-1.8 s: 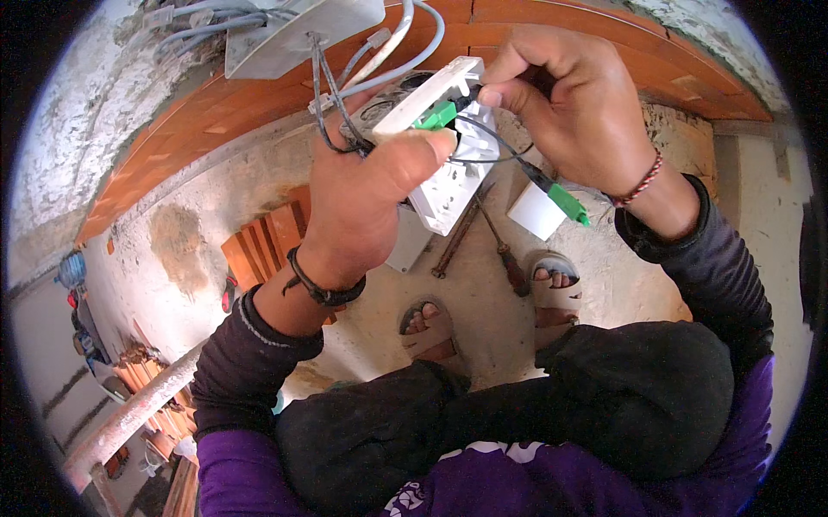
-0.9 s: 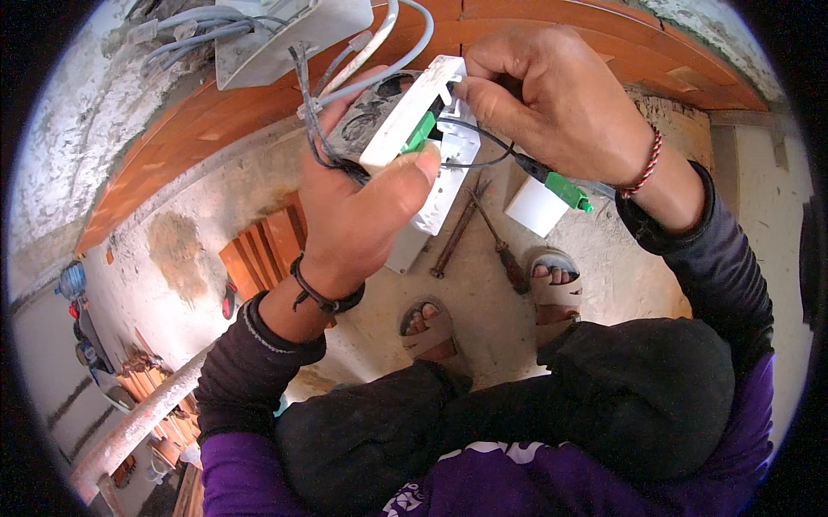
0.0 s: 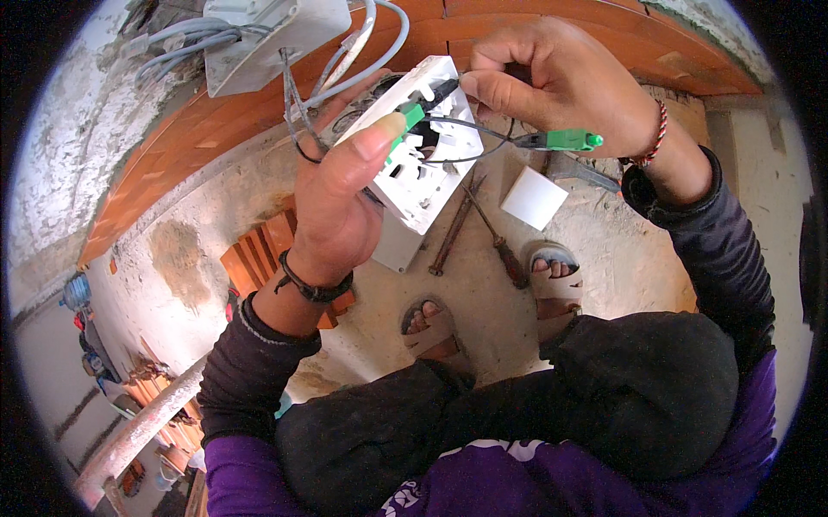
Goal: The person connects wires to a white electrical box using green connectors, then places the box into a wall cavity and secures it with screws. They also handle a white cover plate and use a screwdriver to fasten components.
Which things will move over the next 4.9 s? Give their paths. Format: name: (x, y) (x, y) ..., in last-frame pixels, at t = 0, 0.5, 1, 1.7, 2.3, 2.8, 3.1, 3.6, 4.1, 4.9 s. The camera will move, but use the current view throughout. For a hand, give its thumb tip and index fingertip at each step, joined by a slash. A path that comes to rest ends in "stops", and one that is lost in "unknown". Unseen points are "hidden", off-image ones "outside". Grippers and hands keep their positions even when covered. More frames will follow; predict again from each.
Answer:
white square fiber outlet box: (417, 142) (411, 136) (387, 118) (417, 112) (471, 126) (505, 132) (511, 145) (511, 141) (510, 135) (517, 130)
black fiber cable with green connector: (411, 114) (408, 109) (431, 80) (495, 39) (547, 48) (588, 110) (567, 134) (574, 160) (556, 156) (529, 142)
black fiber cable with green connector: (568, 140) (568, 140) (568, 140) (471, 211) (551, 216) (546, 175) (547, 159) (558, 162) (545, 154) (524, 140)
left hand: (379, 126)/(395, 79) (379, 127)/(388, 77) (306, 111)/(373, 70) (383, 123)/(388, 64) (425, 128)/(447, 69) (440, 78)/(491, 91) (473, 86)/(515, 111) (465, 81)/(504, 92) (459, 79)/(477, 93) (429, 74)/(447, 106)
right hand: (465, 88)/(505, 106) (453, 91)/(482, 104) (497, 55)/(504, 83) (495, 164)/(513, 155) (532, 161)/(533, 150) (553, 182)/(561, 167) (540, 172)/(557, 152) (553, 170)/(555, 152) (545, 158)/(539, 142) (538, 152)/(523, 93)

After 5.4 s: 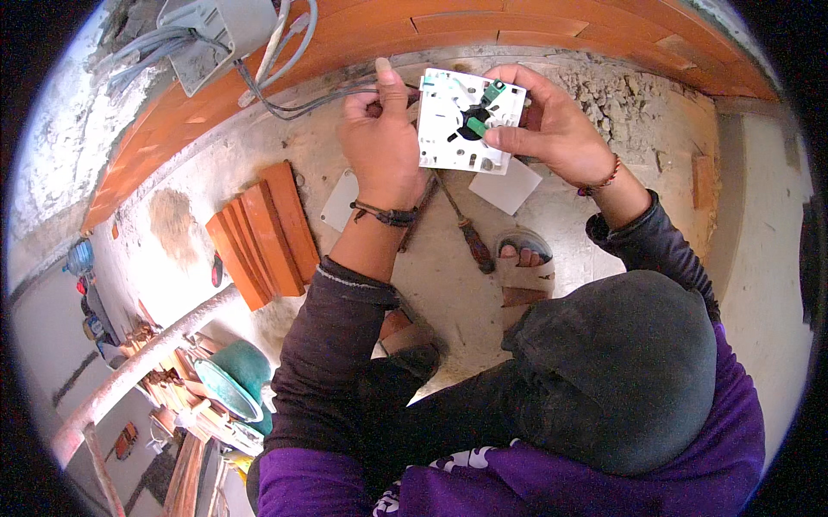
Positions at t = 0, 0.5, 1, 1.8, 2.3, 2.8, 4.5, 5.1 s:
white square fiber outlet box: (470, 121) (475, 123) (487, 121) (499, 118) (502, 117) (502, 118) (512, 128) (520, 131)
black fiber cable with green connector: (493, 92) (500, 123) (511, 108) (506, 96) (507, 98) (509, 79) (537, 141) (561, 142)
black fiber cable with green connector: (476, 127) (492, 135) (497, 128) (503, 119) (508, 120) (510, 123) (519, 133) (530, 130)
left hand: (388, 69)/(398, 90) (378, 59)/(384, 80) (410, 75)/(424, 92) (428, 81)/(437, 96) (424, 82)/(439, 91) (431, 80)/(442, 87) (454, 77)/(458, 78) (470, 80)/(465, 77)
right hand: (488, 134)/(478, 87) (509, 117)/(492, 92) (523, 112)/(502, 93) (517, 114)/(504, 88) (527, 121)/(510, 91) (529, 135)/(512, 84) (534, 153)/(531, 82) (535, 147)/(528, 84)

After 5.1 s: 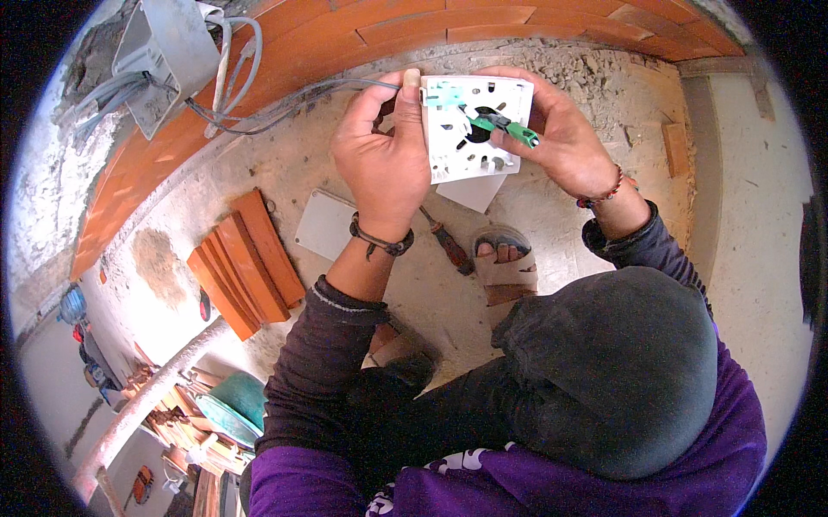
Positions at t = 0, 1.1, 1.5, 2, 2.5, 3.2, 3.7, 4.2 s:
black fiber cable with green connector: (517, 132) (469, 164) (469, 166) (473, 157) (474, 151) (493, 144) (499, 166) (507, 159)
left hand: (416, 84)/(412, 82) (389, 75)/(392, 76) (399, 79)/(396, 71) (405, 89)/(399, 77) (400, 89)/(392, 75) (411, 99)/(404, 77) (409, 97)/(396, 86) (396, 85)/(383, 86)
right hand: (491, 141)/(477, 79) (483, 140)/(477, 104) (481, 133)/(484, 98) (482, 135)/(483, 97) (491, 135)/(480, 93) (492, 128)/(484, 91) (487, 138)/(487, 96) (481, 133)/(481, 93)

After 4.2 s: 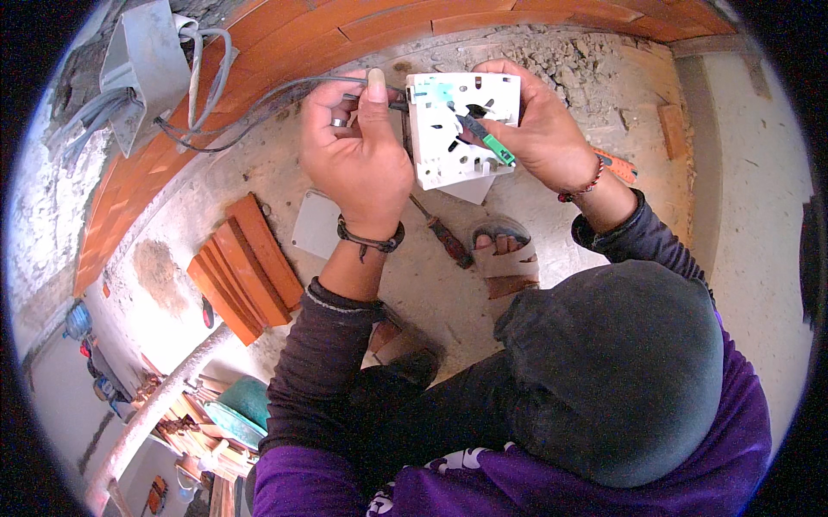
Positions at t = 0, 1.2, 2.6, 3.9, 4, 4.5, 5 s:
white square fiber outlet box: (462, 128) (463, 129) (454, 137) (523, 93) (543, 101) (579, 235) (550, 283)
black fiber cable with green connector: (497, 149) (501, 126) (484, 120) (337, 62) (317, 55) (309, 95) hidden
black fiber cable with green connector: hidden (401, 108) (352, 139) (313, 133) (309, 134) (372, 200) (359, 284)
left hand: (378, 80)/(365, 83) (346, 71)/(332, 59) (283, 75)/(311, 81) (248, 86)/(276, 84) (269, 92)/(291, 93) (329, 163)/(329, 167) (318, 254)/(316, 241)
right hand: (470, 124)/(467, 83) (462, 125)/(462, 91) (492, 119)/(455, 104) (528, 86)/(515, 71) (551, 98)/(539, 79) (588, 247)/(573, 216) (414, 110)/(392, 67)

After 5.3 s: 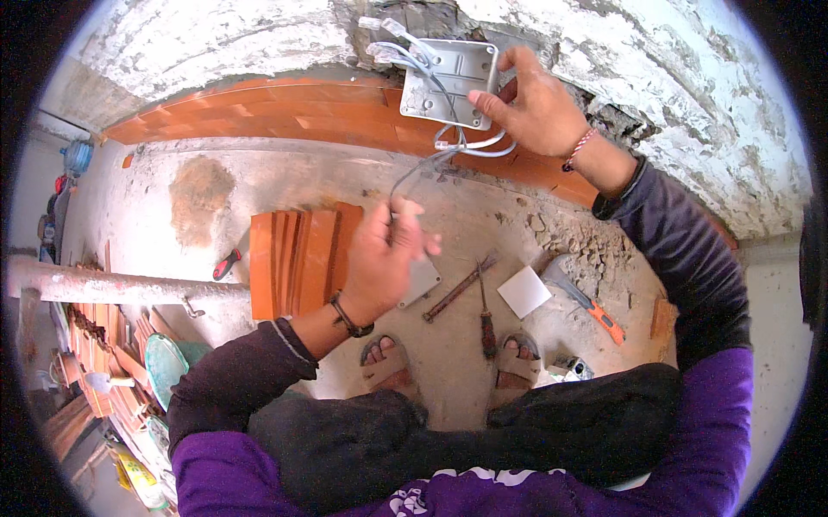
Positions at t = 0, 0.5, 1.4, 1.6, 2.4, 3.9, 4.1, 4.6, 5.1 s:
gray plastic junction box: (449, 83) (442, 92) (438, 104) (437, 109) (422, 120) (422, 130) (429, 128) (446, 111) (443, 120)
black fiber cable with green connector: (439, 279) (356, 193) hidden hidden hidden hidden (433, 171) stops
bundle of gray network cables with clear plugs: (402, 49) (402, 49) (402, 49) (402, 49) (403, 78) (404, 86) (404, 78) (415, 54) (401, 83)
left hand: (410, 214)/(415, 214) (334, 182)/(344, 199) (400, 106)/(396, 76) (399, 116)/(407, 81) (396, 117)/(417, 83) (388, 108)/(410, 91) (391, 97)/(416, 82) (417, 91)/(434, 57) (413, 94)/(432, 89)
right hand: (476, 100)/(506, 71) (464, 115)/(501, 94) (451, 130)/(486, 100) (482, 99)/(492, 69) (441, 148)/(445, 141) (441, 104)/(438, 99) (445, 92)/(441, 87) (458, 69)/(446, 62) (451, 94)/(446, 81)

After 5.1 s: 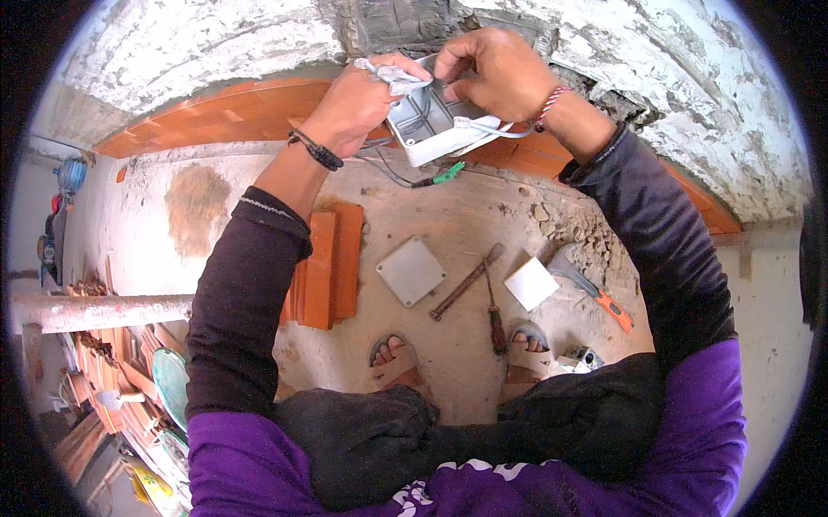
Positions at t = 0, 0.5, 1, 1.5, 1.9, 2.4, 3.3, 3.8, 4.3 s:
gray plastic junction box: (441, 114) (438, 116) (445, 115) (453, 122) (453, 119) (457, 127) (453, 135) stops
bundle of gray network cables with clear plugs: (395, 78) (389, 89) (394, 83) (405, 88) (409, 87) (420, 102) (428, 109) (433, 107) (437, 107)
left hand: (409, 88)/(428, 82) (410, 100)/(424, 90) (410, 91)/(425, 75) (432, 106)/(429, 79) (419, 77)/(431, 72) (426, 96)/(438, 87) (440, 96)/(445, 91) stops
right hand: (448, 86)/(442, 73) (449, 91)/(433, 60) (443, 91)/(425, 66) (443, 88)/(433, 67) (447, 88)/(437, 69) (455, 93)/(449, 78) (457, 101)/(458, 90) (460, 97)/(463, 90) (470, 92)/(465, 81)

